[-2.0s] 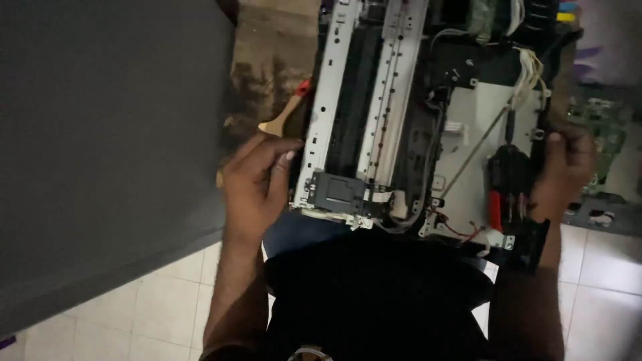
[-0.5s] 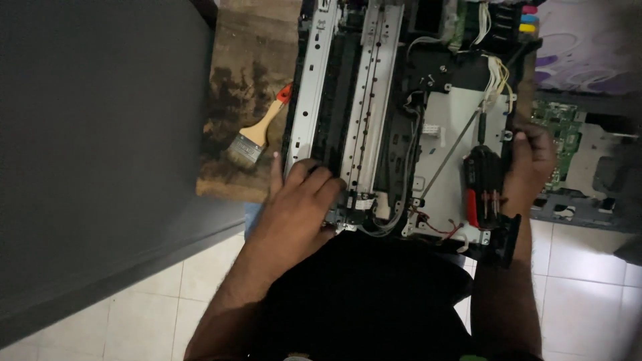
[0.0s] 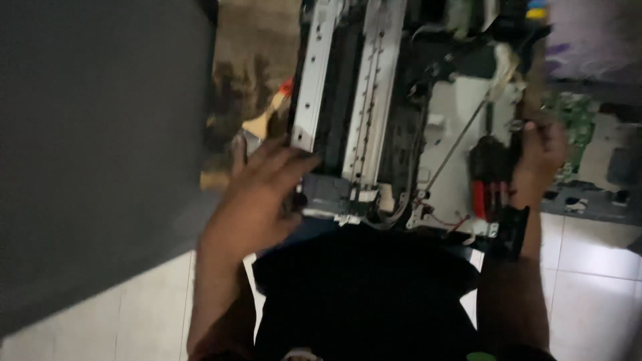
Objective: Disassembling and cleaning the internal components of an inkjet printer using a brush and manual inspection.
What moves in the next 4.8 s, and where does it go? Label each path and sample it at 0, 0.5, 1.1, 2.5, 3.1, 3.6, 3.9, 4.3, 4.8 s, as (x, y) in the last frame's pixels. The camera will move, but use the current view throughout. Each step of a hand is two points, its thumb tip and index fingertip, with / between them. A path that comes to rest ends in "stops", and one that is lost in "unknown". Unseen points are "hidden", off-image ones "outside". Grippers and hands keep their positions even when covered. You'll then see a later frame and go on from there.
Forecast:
black print head carriage: (326, 195) (330, 196) (342, 181) (367, 1) (361, 4) (361, 54) (354, 114) (342, 168) (340, 196)
left hand: (295, 215)/(317, 160) (323, 216)/(339, 178) (326, 202)/(349, 162) (352, 16)/outside outside (343, 43)/(352, 42) (337, 111)/(351, 95) (329, 170)/(336, 156) (324, 205)/(335, 195)
right hand: (532, 122)/(530, 128) (535, 125)/(531, 123) (529, 125)/(527, 121) (526, 125)/(519, 127) (522, 129)/(516, 125) (526, 128)/(519, 126) (527, 129)/(522, 129) (529, 125)/(525, 129) (527, 126)/(525, 123)

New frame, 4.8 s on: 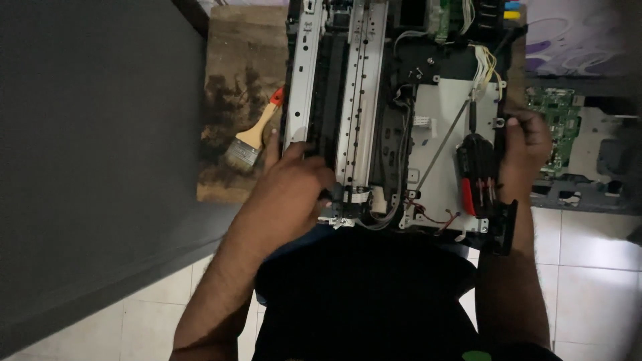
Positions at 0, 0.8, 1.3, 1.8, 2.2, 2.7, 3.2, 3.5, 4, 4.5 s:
black print head carriage: (333, 198) (334, 177) (337, 44) (342, 11) (352, 13) (341, 8) stops
left hand: (317, 206)/(327, 196) (304, 189)/(328, 172) (337, 63)/outside (331, 26)/outside (372, 35)/outside (216, 119)/(226, 119) (254, 136)/(261, 142) (270, 130)/(273, 134) (282, 115)/(287, 121) (284, 112)/(288, 120)

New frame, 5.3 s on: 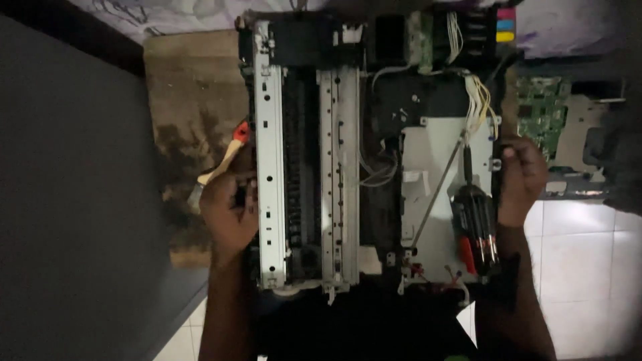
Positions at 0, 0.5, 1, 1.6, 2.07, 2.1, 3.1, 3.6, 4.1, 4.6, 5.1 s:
black print head carriage: (302, 42) (302, 42) (302, 42) (302, 42) (295, 43) (292, 42) (292, 276) (289, 302) stops
wooden paintbrush with red tip: (221, 167) (221, 167) (221, 167) (221, 167) (221, 167) (221, 167) (221, 167) (227, 165) (308, 262) (363, 175) (358, 181)
left hand: (245, 180)/(246, 195) (248, 178)/(258, 177) (246, 176)/(256, 178) (248, 182)/(254, 184) (247, 182)/(249, 184) (247, 182)/(248, 187) (237, 178)/(242, 185) (238, 194)/(197, 167) (299, 306)/(280, 258) (223, 217)/(221, 198) (235, 212)/(237, 198)
right hand: (508, 147)/(503, 145) (508, 146)/(501, 144) (527, 138)/(527, 134) (406, 215)/(394, 137) (310, 81)/(306, 28) (307, 77)/(308, 27) (318, 285)/(313, 254) (342, 277)/(315, 231) (327, 321)/(296, 250) (349, 165)/(356, 166) (343, 166)/(349, 168)

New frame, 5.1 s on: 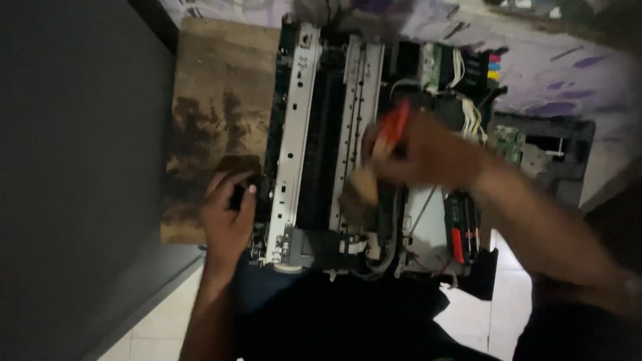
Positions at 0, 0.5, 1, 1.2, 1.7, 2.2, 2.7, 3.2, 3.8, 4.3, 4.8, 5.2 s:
wooden paintbrush with red tip: (373, 165) (372, 122) (387, 109) (363, 144) (399, 50) (413, 28) (383, 87) (375, 98) (332, 57) (365, 20) (348, 34) (345, 50)
right hand: (371, 143)/(373, 148) (375, 118)/(375, 120) (384, 106)/(386, 103) (363, 136)/(367, 137) (398, 52)/(399, 54) (407, 25)/(410, 31) (385, 71)/(386, 77) (377, 71)/(381, 75) (335, 51)/(338, 50) (351, 29)/(351, 16) (347, 27)/(349, 37) (345, 53)/(350, 53)

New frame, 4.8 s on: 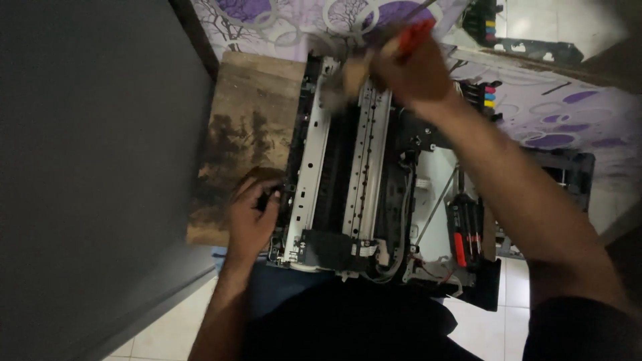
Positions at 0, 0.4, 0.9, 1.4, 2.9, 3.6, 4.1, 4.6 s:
wooden paintbrush with red tip: (363, 68) (360, 81) (366, 117) (360, 148) (345, 123) (342, 172) (362, 113) (373, 89)
right hand: (364, 61)/(365, 70) (361, 81)/(365, 82) (364, 106)/(369, 100) (348, 136)/(357, 138) (332, 125)/(347, 124) (331, 160)/(340, 167) (355, 115)/(356, 112) (370, 95)/(368, 82)

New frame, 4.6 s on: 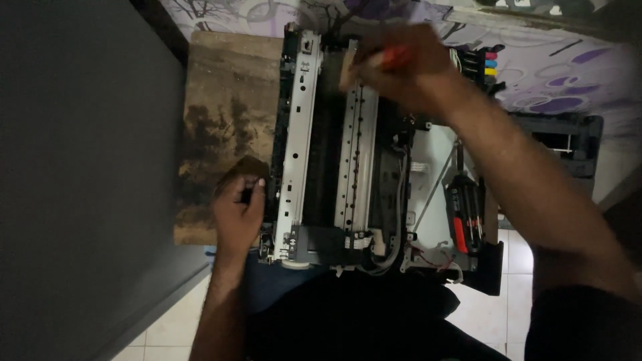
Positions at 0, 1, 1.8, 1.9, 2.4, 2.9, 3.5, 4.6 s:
wooden paintbrush with red tip: (357, 68) (362, 74) (364, 188) (382, 183) (376, 184) (374, 190) (385, 167) (418, 58)
left hand: (260, 182)/(263, 184) (260, 183)/(263, 181) (256, 180)/(249, 203) (257, 180)/(254, 201) (256, 180)/(247, 206) (257, 182)/(257, 200) stops
right hand: (354, 76)/(352, 60) (358, 93)/(351, 80) (374, 209)/(364, 206) (390, 197)/(381, 199) (377, 191)/(371, 195) (378, 205)/(369, 202) (386, 178)/(383, 178) (418, 66)/(411, 56)

